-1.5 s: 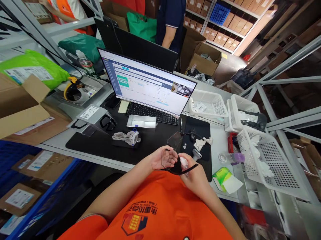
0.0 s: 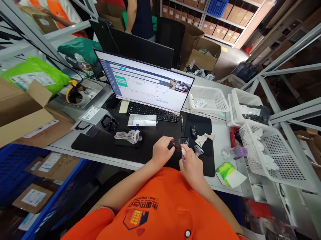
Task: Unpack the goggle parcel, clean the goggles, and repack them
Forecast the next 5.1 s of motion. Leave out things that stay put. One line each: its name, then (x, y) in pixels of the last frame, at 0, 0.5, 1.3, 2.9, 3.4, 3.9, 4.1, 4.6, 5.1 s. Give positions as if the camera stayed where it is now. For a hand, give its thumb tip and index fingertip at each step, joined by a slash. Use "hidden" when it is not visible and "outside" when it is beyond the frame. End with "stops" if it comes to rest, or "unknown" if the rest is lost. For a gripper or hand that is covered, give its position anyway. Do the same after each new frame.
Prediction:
tinted goggles with black arms: (177, 143) (177, 143) (167, 140) (169, 141) (176, 146) (164, 148) (168, 146) (162, 145) (163, 144)
small spray bottle: (184, 153) (179, 156) (225, 154) (222, 158) stops
white cleaning tissue: (236, 179) (236, 179) (236, 179) hidden (193, 149) (176, 144) (179, 146) (169, 150) (170, 146)
left hand: (172, 146)/(174, 140) (171, 146)/(174, 140) (166, 142)/(163, 139) (166, 144)/(164, 139) (174, 147)/(177, 141) (166, 149)/(167, 148) (165, 149)/(169, 143) (162, 146)/(165, 139) (164, 144)/(166, 137)
right hand: (185, 159)/(181, 146) (181, 163)/(175, 149) (221, 154)/(228, 151) unknown

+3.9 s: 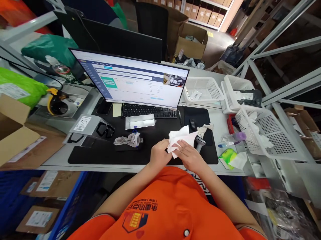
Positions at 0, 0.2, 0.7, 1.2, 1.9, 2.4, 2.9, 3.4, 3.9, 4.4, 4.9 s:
tinted goggles with black arms: (170, 147) (174, 144) (168, 145) (168, 143) (175, 147) (181, 145) (180, 138) (175, 135) (178, 135) (180, 133) (179, 136)
white cleaning tissue: (181, 141) (184, 142) (175, 148) (176, 144) (184, 146) (187, 141) (187, 140) (185, 136) (185, 145) (185, 145) (192, 141)
left hand: (172, 147)/(173, 146) (170, 148)/(174, 141) (168, 145)/(170, 138) (170, 143)/(171, 136) (173, 148)/(175, 139) (177, 147)/(178, 137) (176, 142)/(180, 132) (173, 136)/(176, 129) (176, 139)/(179, 132) (175, 138)/(179, 131) (172, 137)/(176, 131)
right hand: (181, 155)/(170, 152) (185, 155)/(176, 152) (180, 148)/(176, 144) (178, 144)/(175, 138) (183, 144)/(182, 139) (189, 144)/(188, 135) (186, 143)/(190, 139) (186, 133)/(186, 131) (186, 143)/(191, 141) (190, 141)/(191, 143) (194, 134)/(189, 135)

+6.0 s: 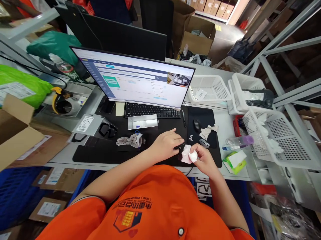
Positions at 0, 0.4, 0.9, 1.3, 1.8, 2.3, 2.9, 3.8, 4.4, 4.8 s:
tinted goggles with black arms: (180, 149) (176, 145) hidden hidden hidden (178, 129) (182, 134) (177, 128) (172, 131) (175, 127)
white cleaning tissue: (189, 155) (183, 151) (181, 150) (179, 148) (178, 147) (182, 143) (193, 140) (178, 140) (180, 135) (175, 139)
left hand: (177, 146)/(183, 143) (174, 143)/(180, 142) (177, 142)/(181, 142) (175, 141)/(180, 141) (174, 139)/(180, 138) (173, 150)/(174, 134) (173, 149)/(176, 141) (169, 140)/(171, 137) (168, 140)/(170, 137) (167, 140)/(168, 137)
right hand: (189, 158)/(190, 155) (181, 152)/(185, 150) (179, 150)/(186, 147) (175, 144)/(183, 144) (172, 144)/(182, 143) (175, 141)/(187, 144) (187, 132)/(197, 137) (171, 137)/(182, 143) (176, 132)/(184, 135) (167, 139)/(180, 143)

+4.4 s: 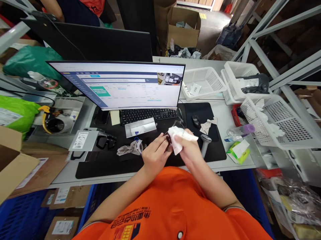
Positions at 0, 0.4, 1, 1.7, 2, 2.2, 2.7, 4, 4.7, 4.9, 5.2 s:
tinted goggles with black arms: (171, 135) (173, 130) (173, 131) (172, 142) (173, 144) (176, 149) (173, 158) (176, 146) (172, 150) (167, 151) (171, 148)
white cleaning tissue: (180, 139) (175, 143) (176, 143) (183, 141) (196, 144) (207, 133) (181, 155) (208, 136) (180, 148) (175, 150) (184, 149)
left hand: (169, 145)/(170, 142) (167, 144)/(168, 141) (169, 146)/(168, 142) (168, 150)/(170, 147) (166, 150)/(167, 148) (167, 152)/(170, 152) (169, 158)/(170, 160) (170, 153)/(170, 149) (171, 151)/(172, 151) (171, 154)/(169, 154) (173, 152)/(172, 152)
right hand: (175, 136)/(184, 137) (167, 144)/(181, 146) (169, 142)/(181, 146) (176, 139)/(183, 139) (194, 138)/(198, 138) (206, 138)/(210, 134) (175, 157)/(177, 151) (211, 127)/(210, 128) (183, 149)/(177, 141) (178, 152)/(173, 142) (190, 144)/(180, 133)

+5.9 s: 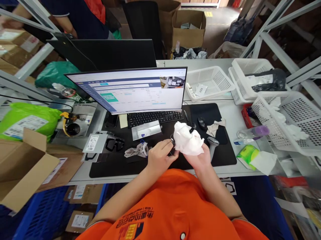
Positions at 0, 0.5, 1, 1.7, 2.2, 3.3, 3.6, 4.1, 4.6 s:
tinted goggles with black arms: (174, 143) (176, 144) (174, 144) (174, 142) (178, 132) (175, 130) (176, 131) (172, 132) (168, 132)
white cleaning tissue: (188, 140) (189, 140) (185, 146) (186, 145) (178, 145) (176, 140) (181, 137) (171, 143) (166, 146)
left hand: (175, 148)/(175, 146) (176, 149)/(177, 148) (173, 150)/(175, 149) (176, 149)/(175, 146) (171, 146)/(171, 145) (173, 143)/(171, 140) (174, 146)/(174, 142) (169, 146)/(168, 144) (166, 148)/(165, 147)
right hand: (193, 137)/(187, 132) (196, 136)/(190, 132) (190, 145)/(186, 136) (189, 149)/(183, 142) (172, 152)/(185, 142) (171, 143)/(181, 144) (177, 135)/(187, 135) (169, 141)/(180, 144) (162, 149)/(177, 151)

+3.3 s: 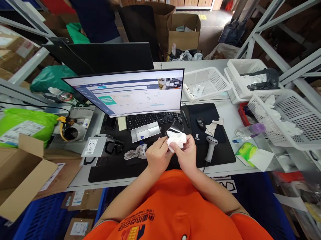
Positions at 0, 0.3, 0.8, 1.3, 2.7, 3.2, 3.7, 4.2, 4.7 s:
tinted goggles with black arms: (175, 130) (176, 131) (171, 132) (168, 132) hidden (173, 150) (174, 152) (170, 148) (169, 132)
white cleaning tissue: (176, 140) (181, 137) (171, 143) (167, 146) (173, 152) (184, 145) (185, 147) (179, 140) (171, 144)
left hand: (173, 143)/(171, 141) (174, 146)/(174, 142) (169, 147)/(168, 144) (167, 148)/(165, 147) (171, 149)/(177, 134) (165, 150)/(167, 136) (169, 152)/(174, 144) (164, 148)/(166, 142) (162, 139)/(161, 134)
right hand: (171, 143)/(181, 144) (177, 135)/(186, 135) (169, 141)/(180, 143) (162, 149)/(177, 151) (171, 155)/(177, 149) (182, 151)/(191, 142) (182, 153)/(189, 144) (178, 143)/(186, 136) (171, 144)/(176, 145)

